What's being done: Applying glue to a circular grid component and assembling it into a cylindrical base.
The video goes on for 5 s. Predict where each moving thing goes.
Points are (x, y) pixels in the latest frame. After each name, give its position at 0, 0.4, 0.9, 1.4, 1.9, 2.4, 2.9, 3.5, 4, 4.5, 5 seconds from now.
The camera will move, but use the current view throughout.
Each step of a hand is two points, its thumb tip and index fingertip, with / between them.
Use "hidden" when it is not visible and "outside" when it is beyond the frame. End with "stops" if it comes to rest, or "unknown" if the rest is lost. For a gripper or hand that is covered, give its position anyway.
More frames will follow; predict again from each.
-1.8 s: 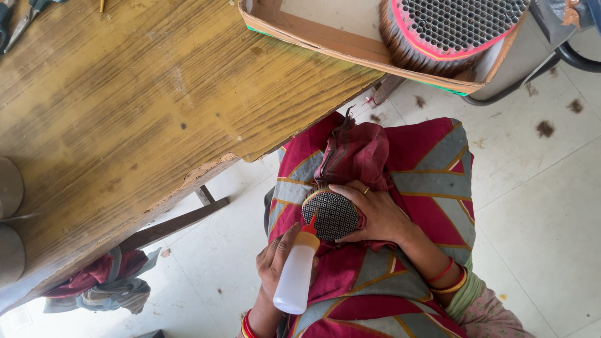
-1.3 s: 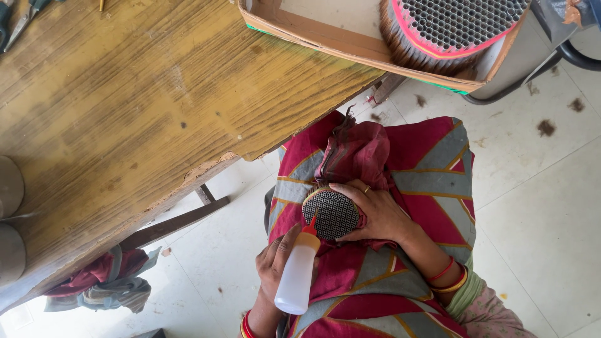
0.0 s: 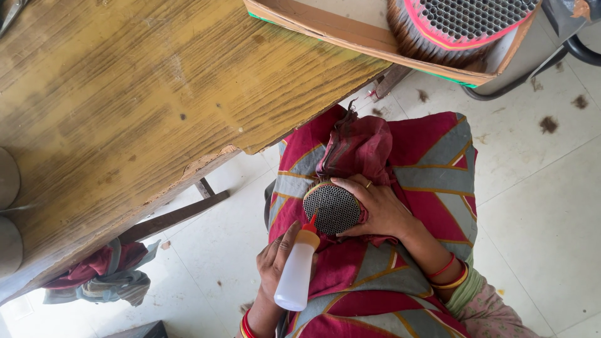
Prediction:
white squeeze glue bottle with red nozzle: (297, 269) (297, 273) (296, 275) (296, 277) (296, 278) (296, 279) (296, 280) (295, 281) (296, 282) (295, 284) (296, 278)
left hand: (318, 251)/(296, 225) (317, 252)/(298, 228) (317, 254)/(296, 227) (317, 257)/(296, 229) (318, 258)/(297, 232) (317, 260)/(295, 232) (315, 260)/(294, 233) (314, 260)/(293, 233) (315, 264)/(293, 236) (314, 265)/(293, 237) (318, 256)/(300, 238)

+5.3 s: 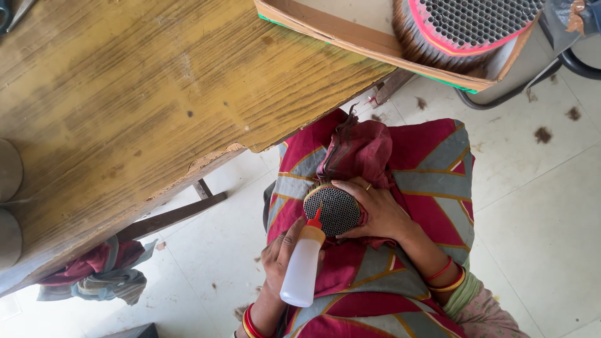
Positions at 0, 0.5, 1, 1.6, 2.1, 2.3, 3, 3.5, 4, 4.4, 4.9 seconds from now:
left hand: (324, 248)/(302, 221) (323, 247)/(300, 217) (315, 239)/(301, 229) (319, 239)/(302, 221) (317, 242)/(300, 225) (315, 241)/(300, 221) (310, 238)/(298, 206) (305, 240)/(301, 207) (307, 247)/(303, 213) (308, 244)/(300, 211) (318, 247)/(299, 218)
right hand: (340, 239)/(336, 181) (339, 240)/(336, 181) (340, 240)/(337, 182) (340, 240)/(337, 183) (340, 240)/(336, 185) (340, 240)/(336, 187) (341, 241)/(337, 189) (343, 241)/(336, 192) (346, 243)/(337, 194) (346, 242)/(337, 191) (344, 241)/(336, 187)

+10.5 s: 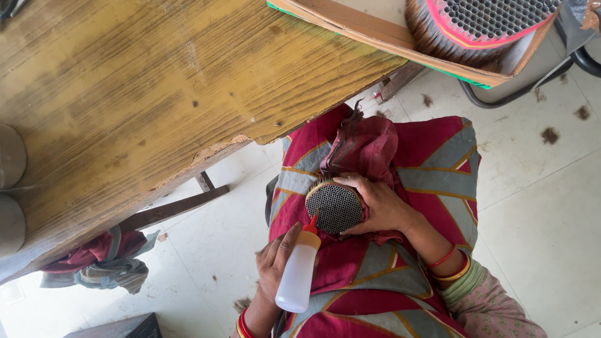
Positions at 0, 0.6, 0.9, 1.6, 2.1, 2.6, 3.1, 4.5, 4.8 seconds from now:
white squeeze glue bottle with red nozzle: (299, 270) (299, 274) (301, 271) (298, 272) (298, 273) (297, 274) (297, 276) (300, 281) (270, 252)
small round bundle of bristled metal tubes with yellow band: (334, 207) (334, 206) (335, 206) (335, 204) (335, 203) (335, 203) (335, 202) (336, 200) (350, 177)
dark red cloth rag: (362, 147) (362, 147) (363, 146) (362, 145) (362, 144) (363, 144) (362, 143) (362, 143) (366, 132)
left hand: (314, 249)/(296, 222) (316, 253)/(296, 225) (317, 254)/(296, 226) (313, 253)/(295, 226) (315, 255)/(294, 227) (315, 256)/(295, 230) (315, 257)/(298, 236) (311, 261)/(296, 235) (298, 250)/(291, 223)
right hand: (344, 235)/(339, 177) (344, 234)/(339, 177) (344, 234)/(339, 176) (343, 233)/(339, 175) (343, 234)/(339, 175) (344, 232)/(340, 174) (344, 232)/(339, 174) (344, 232)/(341, 172) (347, 214)/(355, 153)

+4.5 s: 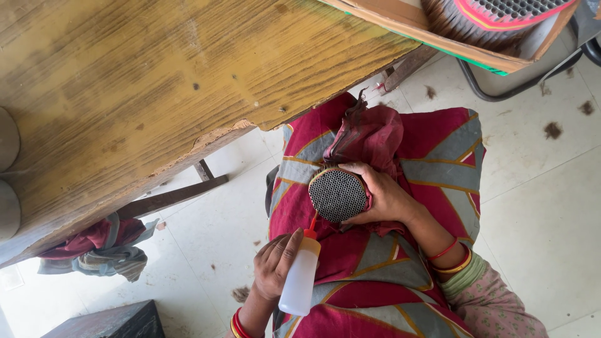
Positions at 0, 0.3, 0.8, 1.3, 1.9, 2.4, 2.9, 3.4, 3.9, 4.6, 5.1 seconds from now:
white squeeze glue bottle with red nozzle: (300, 274) (271, 245) (287, 218) (252, 237) (286, 254) (291, 253) (293, 255) (295, 260) (290, 260) (293, 254) (294, 255)
small round bundle of bristled metal tubes with yellow band: (338, 194) (353, 171) (365, 150) (332, 204) stops
dark red cloth rag: (366, 137) (371, 125) (350, 205) (366, 143) stops
left hand: (311, 254)/(297, 228) (299, 243)/(292, 216) (293, 211)/(315, 209) (259, 226)/(271, 203) (307, 235)/(289, 210) (309, 233)/(289, 208) (316, 235)/(292, 209) (318, 239)/(300, 221) (315, 240)/(295, 216) (313, 233)/(294, 212) (315, 235)/(295, 212)
right hand: (346, 226)/(344, 166) (349, 208)/(359, 147) (353, 180)/(388, 129) (342, 233)/(336, 172) (345, 232)/(335, 176) stops

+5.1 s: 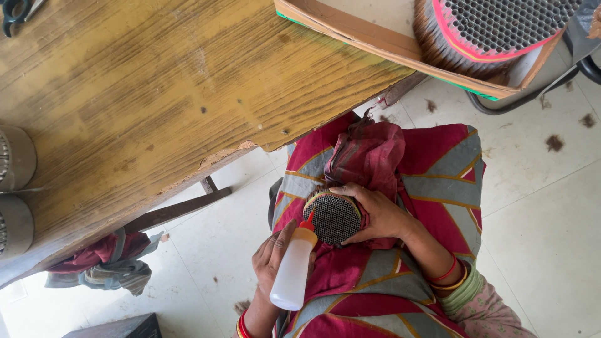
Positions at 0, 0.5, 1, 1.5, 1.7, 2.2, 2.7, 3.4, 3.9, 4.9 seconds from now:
white squeeze glue bottle with red nozzle: (294, 268) (293, 273) (294, 273) (294, 272) (294, 274) (294, 275) (293, 276) (291, 279) stops
left hand: (315, 248)/(295, 225) (314, 251)/(294, 227) (314, 252)/(294, 229) (313, 252)/(292, 226) (313, 254)/(293, 229) (311, 254)/(292, 228) (310, 255)/(292, 229) (313, 259)/(290, 231) stops

